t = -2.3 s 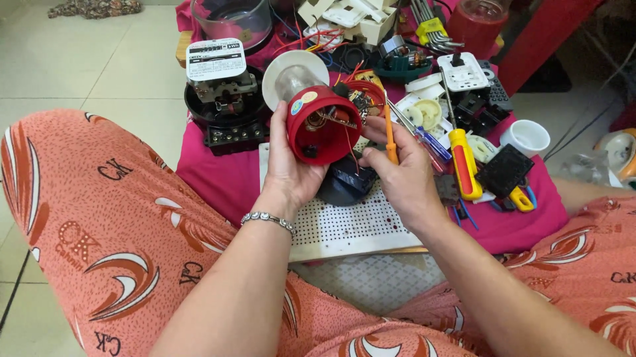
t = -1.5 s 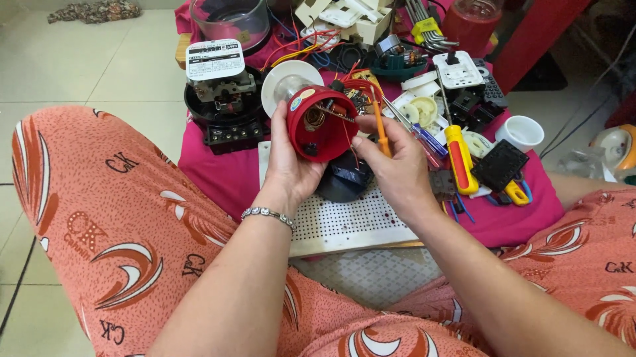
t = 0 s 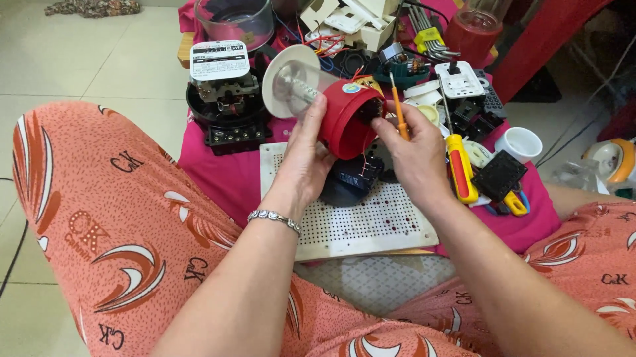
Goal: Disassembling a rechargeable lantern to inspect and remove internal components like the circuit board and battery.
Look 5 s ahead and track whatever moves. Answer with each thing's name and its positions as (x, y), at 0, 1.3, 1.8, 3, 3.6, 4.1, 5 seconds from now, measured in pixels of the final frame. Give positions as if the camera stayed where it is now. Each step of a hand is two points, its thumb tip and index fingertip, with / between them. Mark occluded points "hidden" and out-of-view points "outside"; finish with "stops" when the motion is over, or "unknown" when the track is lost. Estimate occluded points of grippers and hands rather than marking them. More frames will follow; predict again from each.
red lantern with clear globe: (326, 103) (327, 92) (328, 86) (309, 103) (310, 102) (315, 89) (326, 93)
thin orange screwdriver: (399, 112) (395, 123) (396, 123) (377, 130) (388, 125) (383, 135) (389, 124)
green circuit board: (371, 111) (365, 125) (363, 127) (339, 126) (338, 121) (349, 118) (359, 112)
left hand: (324, 86)/(307, 102) (314, 84)/(311, 98) (315, 79)/(304, 90) (266, 92)/(326, 107) (267, 93)/(327, 105) (289, 87)/(331, 98) (293, 89)/(332, 100)
right hand: (376, 123)/(387, 107) (371, 132)/(375, 132) (373, 136)/(379, 129) (360, 144)/(361, 128) (373, 134)/(373, 119) (369, 146)/(370, 134) (369, 136)/(381, 108)

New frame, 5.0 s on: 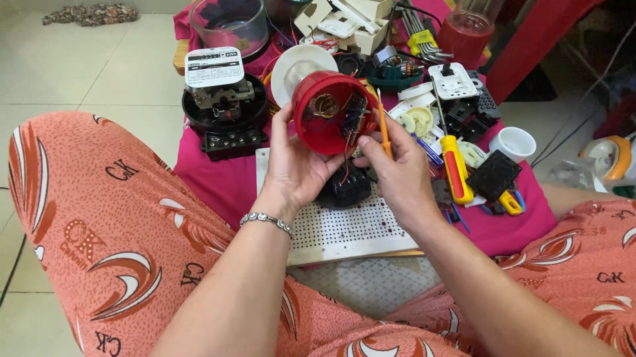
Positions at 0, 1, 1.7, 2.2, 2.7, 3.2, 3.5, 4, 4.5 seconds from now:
thin orange screwdriver: (384, 129) (370, 135) (378, 139) (378, 139) (395, 128) (391, 118) (391, 116) (387, 118) (386, 118)
green circuit board: (354, 117) (345, 125) (355, 125) (354, 125) (349, 129) (352, 138) (352, 137) (351, 132) (349, 129)
left hand: (288, 96)/(327, 106) (277, 96)/(322, 108) (299, 91)/(329, 103) (307, 88)/(285, 108) (326, 96)/(274, 107) (338, 100)/(277, 102) (338, 101)/(276, 103) (333, 98)/(276, 105) (325, 95)/(274, 109)
right hand: (364, 140)/(376, 113) (353, 149)/(364, 110) (352, 152)/(371, 119) (354, 153)/(372, 122) (374, 145)/(373, 138) (369, 123)/(370, 133) (368, 127)/(370, 132) (360, 132)/(367, 132) (359, 131)/(365, 132)

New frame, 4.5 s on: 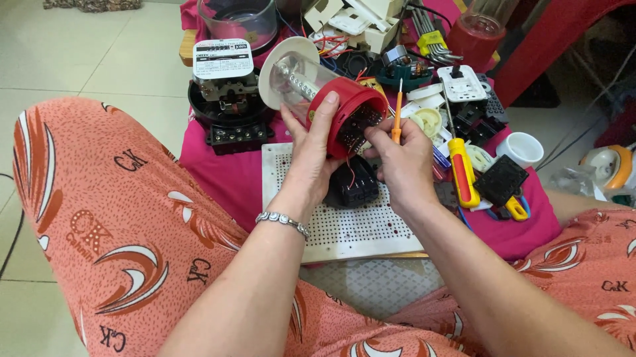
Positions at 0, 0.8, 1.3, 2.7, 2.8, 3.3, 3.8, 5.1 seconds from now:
red lantern with clear globe: (325, 98) (321, 98) (316, 104) (308, 100) (308, 100) (307, 100) (309, 103) (318, 102)
thin orange screwdriver: (397, 117) (422, 123) (420, 129) (389, 133) (389, 134) (374, 148) (388, 141) (395, 144)
green circuit board: (360, 127) (378, 127) (380, 134) (350, 147) (350, 147) (341, 155) (347, 151) (358, 149)
left hand: (340, 91)/(283, 103) (324, 85)/(279, 107) (302, 82)/(285, 110) (271, 92)/(309, 98) (270, 94)/(307, 101) (270, 100)/(304, 105) (272, 101)/(307, 104) (284, 94)/(322, 100)
right hand: (370, 130)/(375, 130) (390, 134)/(402, 128) (397, 136)/(404, 124) (363, 155)/(371, 132) (361, 157)/(369, 134) (349, 174)/(350, 148) (359, 162)/(364, 140) (372, 156)/(373, 126)

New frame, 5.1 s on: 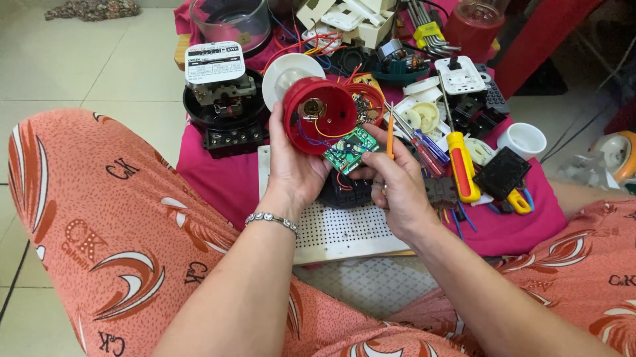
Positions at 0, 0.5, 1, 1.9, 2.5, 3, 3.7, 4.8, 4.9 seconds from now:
red lantern with clear globe: (310, 104) (322, 83) (327, 72) (320, 78) (320, 79) (326, 75) (318, 75) (312, 101) (313, 102)
thin orange screwdriver: (390, 144) (395, 146) (401, 152) (401, 152) (401, 153) (405, 154) stops
green circuit board: (352, 150) (360, 150) (367, 148) (366, 145) (367, 145) (372, 145) (370, 142) (373, 145) (372, 148)
left hand: (275, 98)/(315, 101) (301, 95)/(298, 81) (324, 103)/(314, 59) (314, 80)/(293, 66) (312, 80)/(294, 70) (340, 109)/(296, 67) (334, 100)/(292, 67) (329, 95)/(277, 102) (331, 94)/(274, 97)
right hand: (366, 157)/(367, 127) (374, 158)/(371, 136) (384, 161)/(382, 135) (380, 154)/(380, 136) (381, 150)/(382, 133) (384, 151)/(389, 132) (383, 150)/(388, 135) (388, 151)/(391, 142) (387, 151)/(390, 142)

